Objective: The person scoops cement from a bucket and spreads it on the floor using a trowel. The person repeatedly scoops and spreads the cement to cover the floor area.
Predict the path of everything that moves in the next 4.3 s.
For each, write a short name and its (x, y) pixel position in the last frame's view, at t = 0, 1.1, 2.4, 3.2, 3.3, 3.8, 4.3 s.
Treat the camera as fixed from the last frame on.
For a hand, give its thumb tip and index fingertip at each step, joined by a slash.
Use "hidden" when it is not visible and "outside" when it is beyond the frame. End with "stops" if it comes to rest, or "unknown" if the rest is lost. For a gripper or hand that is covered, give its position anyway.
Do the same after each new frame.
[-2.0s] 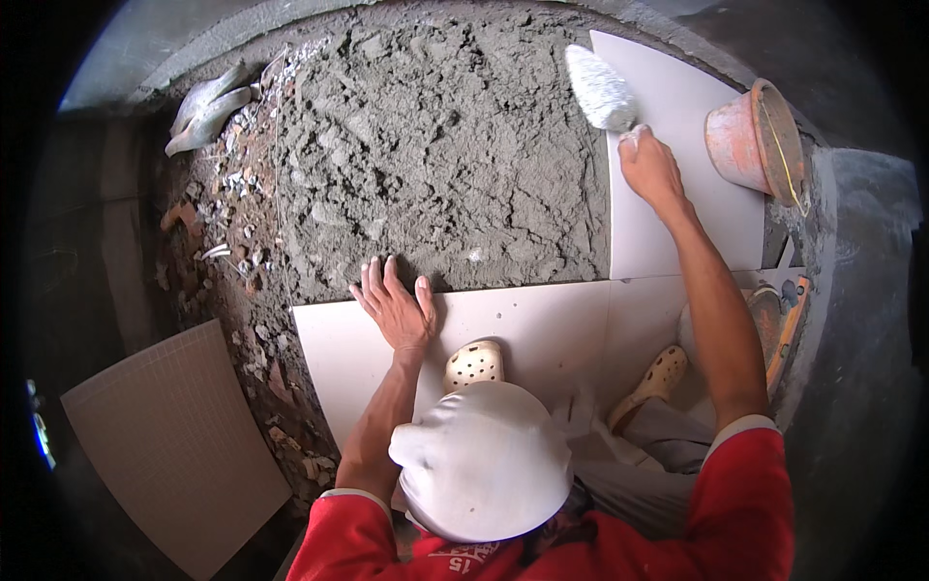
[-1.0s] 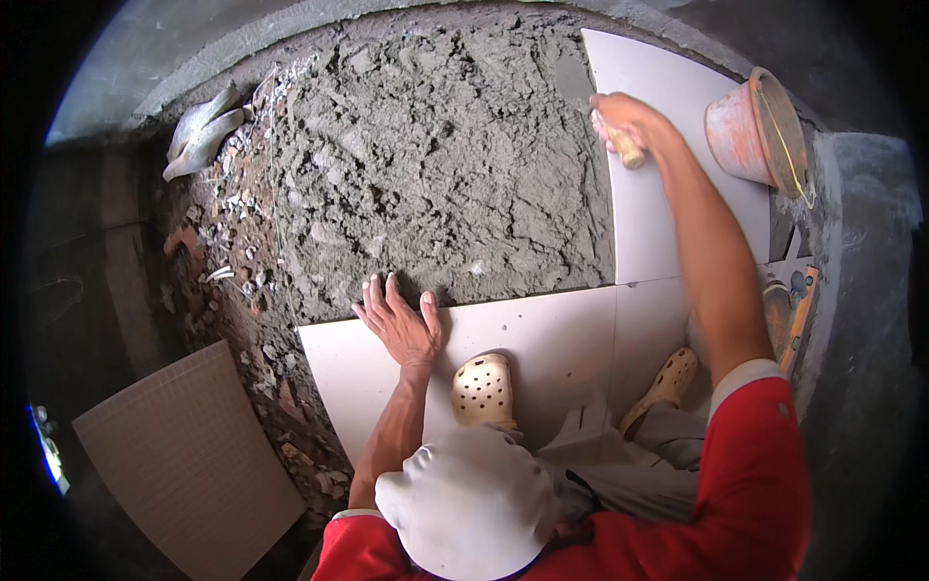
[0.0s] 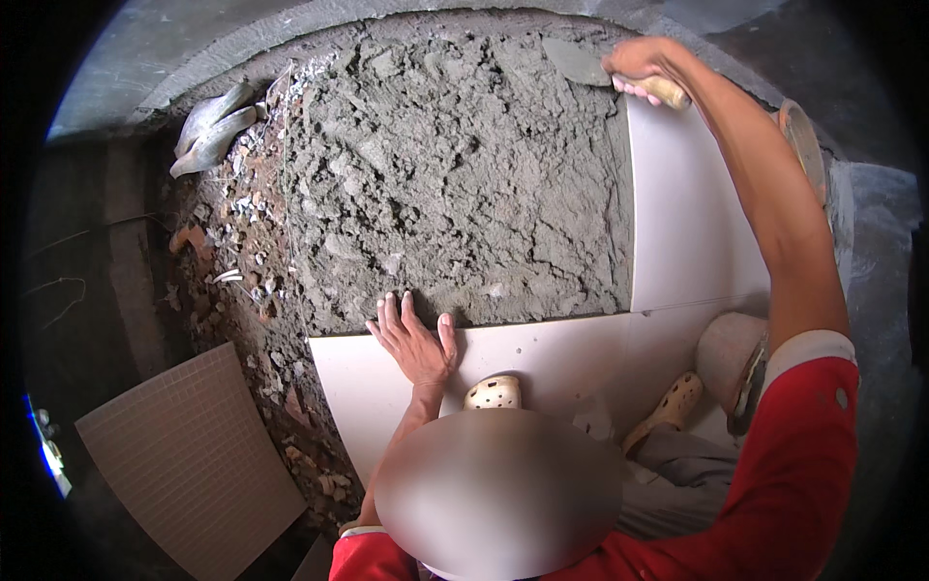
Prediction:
trowel with wooden handle: (598, 73) (635, 73) (631, 104) (625, 132) (637, 166) (671, 191) (637, 248)
right hand: (604, 66)/(622, 82) (661, 127)/(660, 113) (607, 113)/(611, 118) (652, 193)/(649, 163) (661, 233)/(661, 202) (656, 229)/(651, 216) (630, 316)/(646, 283)

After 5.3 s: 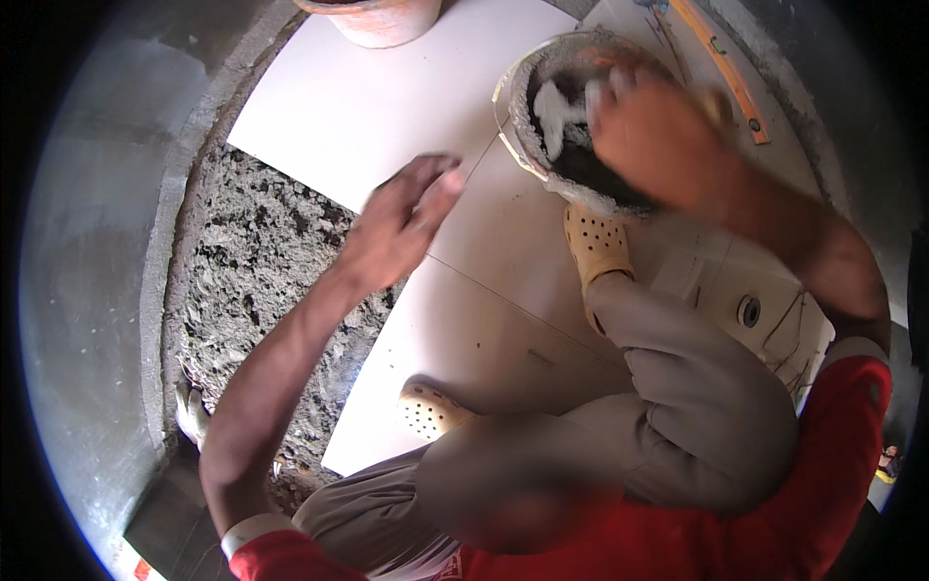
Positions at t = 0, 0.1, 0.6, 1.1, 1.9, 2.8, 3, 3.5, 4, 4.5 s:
trowel with wooden handle: (566, 112) (609, 148) (609, 70) (722, 142) (664, 199) (656, 199) (659, 181) (647, 188) (646, 190) (684, 142)
cement-coated bucket of mortar: (588, 123) (588, 123) (603, 126) (664, 153) (670, 156) (651, 136) (641, 125) (636, 124) (626, 120) (581, 145)
left hand: (463, 176)/(442, 166) (512, 137)/(485, 147) (488, 79)/(516, 95) (624, 98)/(624, 123) (621, 100)/(629, 125) (585, 64)/(601, 95) (556, 58)/(577, 87) (550, 58)/(567, 95) (531, 59)/(554, 91) (480, 94)/(491, 117)
right hand: (642, 146)/(627, 127) (673, 190)/(662, 169) (646, 94)/(636, 81) (760, 192)/(763, 186) (665, 221)/(676, 235) (667, 207)/(668, 234) (673, 186)/(676, 214) (657, 197)/(670, 205) (662, 190)/(674, 212) (718, 155)/(719, 170)

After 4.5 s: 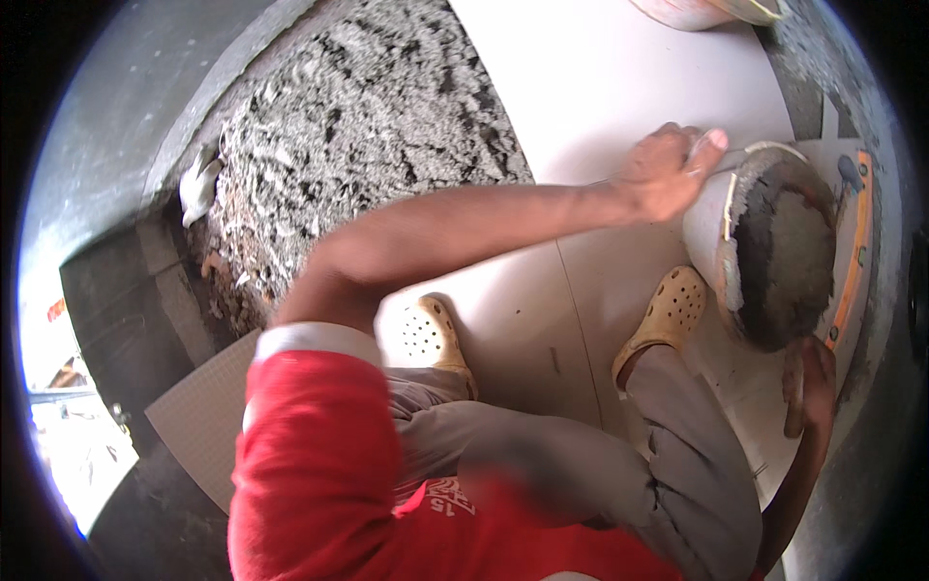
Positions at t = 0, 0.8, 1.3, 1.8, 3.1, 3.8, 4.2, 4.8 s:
trowel with wooden handle: (794, 305) (610, 133) (550, 110) (527, 198) (571, 164) (544, 177) (537, 168) (553, 228)
left hand: (719, 136)/(694, 150) (347, 252)/(336, 242) (377, 255)/(359, 240) (385, 250)/(367, 232) stops
right hand: (807, 340)/(797, 348) (622, 216)/(630, 170) (583, 133)/(605, 125) (554, 203)/(584, 218) (608, 176)/(624, 156) (561, 174)/(592, 198) (546, 164)/(582, 187) (584, 231)/(594, 265)

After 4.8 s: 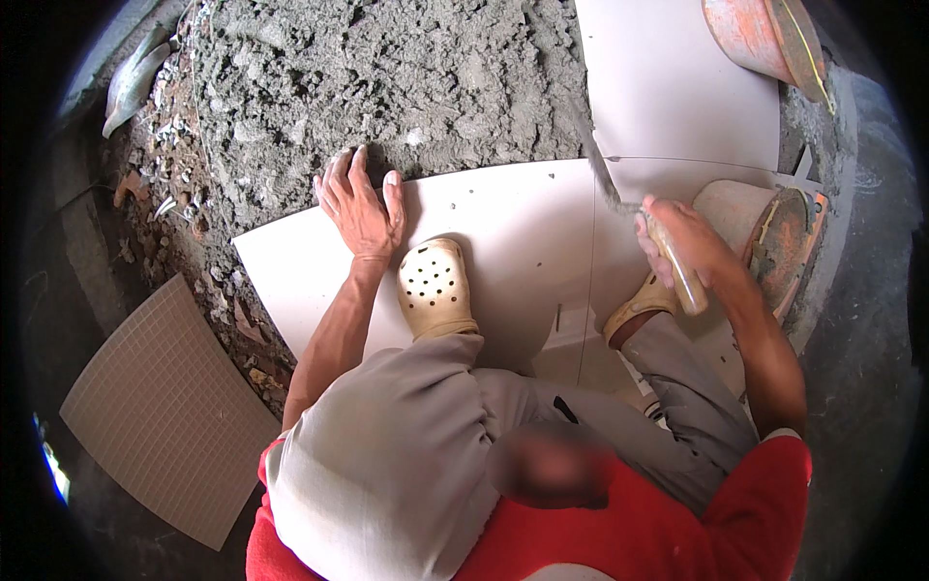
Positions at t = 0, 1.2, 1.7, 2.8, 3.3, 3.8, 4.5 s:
trowel with wooden handle: (610, 189) (479, 111) (488, 88) (597, 95) (624, 135) (624, 106) (655, 109)
right hand: (644, 201)/(643, 233) (508, 131)/(506, 163) (509, 108)/(515, 136) (647, 121)/(654, 102) (668, 152)/(675, 132) (669, 120)/(670, 102) (688, 132)/(688, 144)

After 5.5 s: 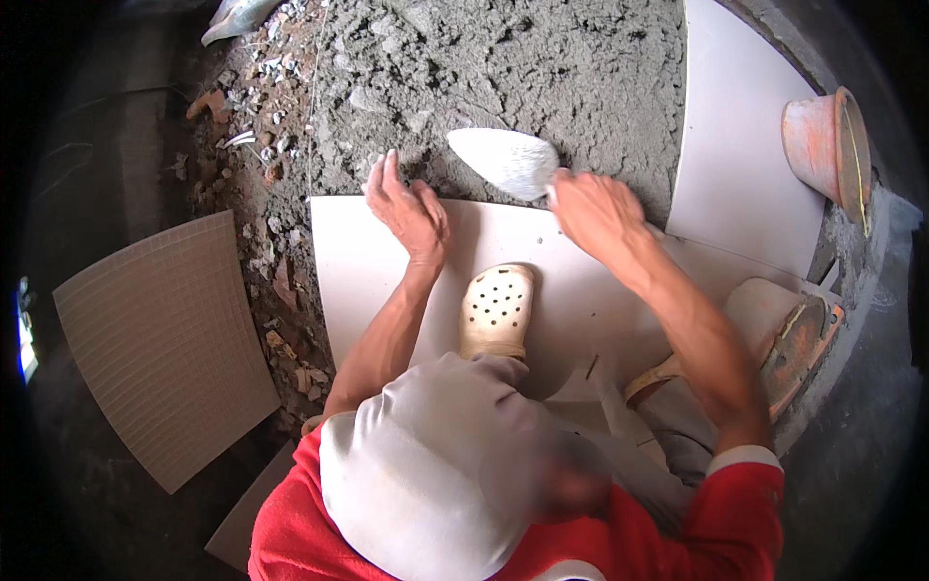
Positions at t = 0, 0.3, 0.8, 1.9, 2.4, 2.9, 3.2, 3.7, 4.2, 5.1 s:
trowel with wooden handle: (523, 167) (615, 163) (840, 381) (754, 401) (733, 401) (722, 391) (727, 392) (759, 375) (806, 392) outside
cement-coated bucket of mortar: (772, 334) (772, 334) (772, 334) (756, 379) (750, 385) (754, 383) (760, 376) (762, 344) (758, 326) (758, 326)
left hand: (417, 184)/(391, 152) (422, 142)/(408, 102) (769, 228)/(726, 198) (814, 360)/(808, 359) (808, 370)/(803, 368) (817, 359)/(808, 355) (825, 354)/(810, 348) (821, 301)/(805, 299) (762, 246)/(723, 229) (401, 187)/(371, 169)
right hand: (559, 185)/(575, 188) (654, 189)/(669, 192) (833, 423)/(846, 412) (733, 429)/(736, 426) (716, 410)/(713, 409) (721, 396)/(713, 403) (727, 397)/(714, 408) (756, 400)/(742, 406) (799, 420)/(788, 421) (673, 21)/(684, 17)

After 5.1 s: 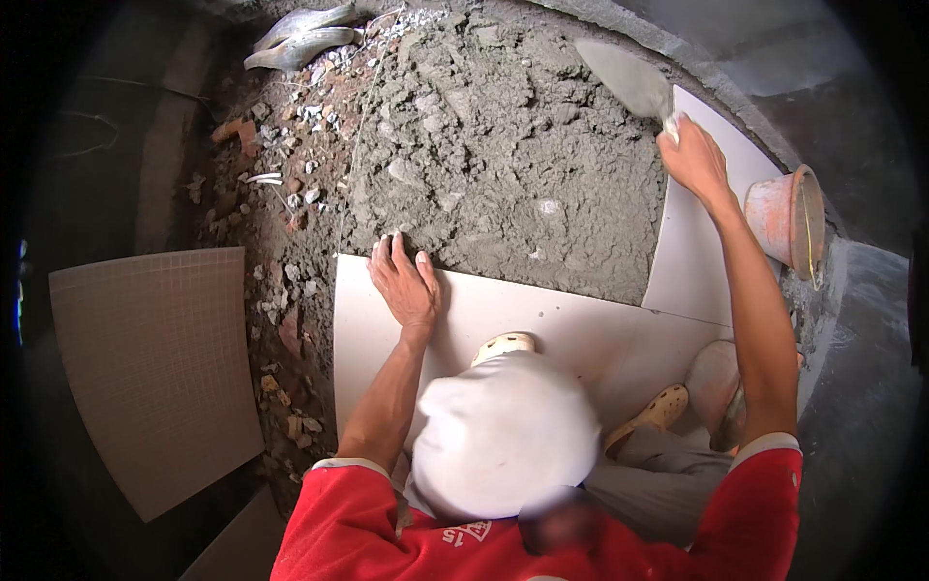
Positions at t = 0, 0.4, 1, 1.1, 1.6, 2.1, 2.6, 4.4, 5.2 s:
trowel with wooden handle: (643, 92) (594, 86) (665, 126) (627, 114) (467, 58) (464, 60) (470, 39) (606, 113) (594, 138)
right hand: (667, 133)/(675, 126) (621, 100)/(634, 107) (667, 129)/(669, 145) (635, 120)/(635, 136) (469, 62)/(468, 77) (474, 61)/(488, 78) (483, 32)/(498, 44) (620, 145)/(633, 134) (579, 178)/(595, 174)

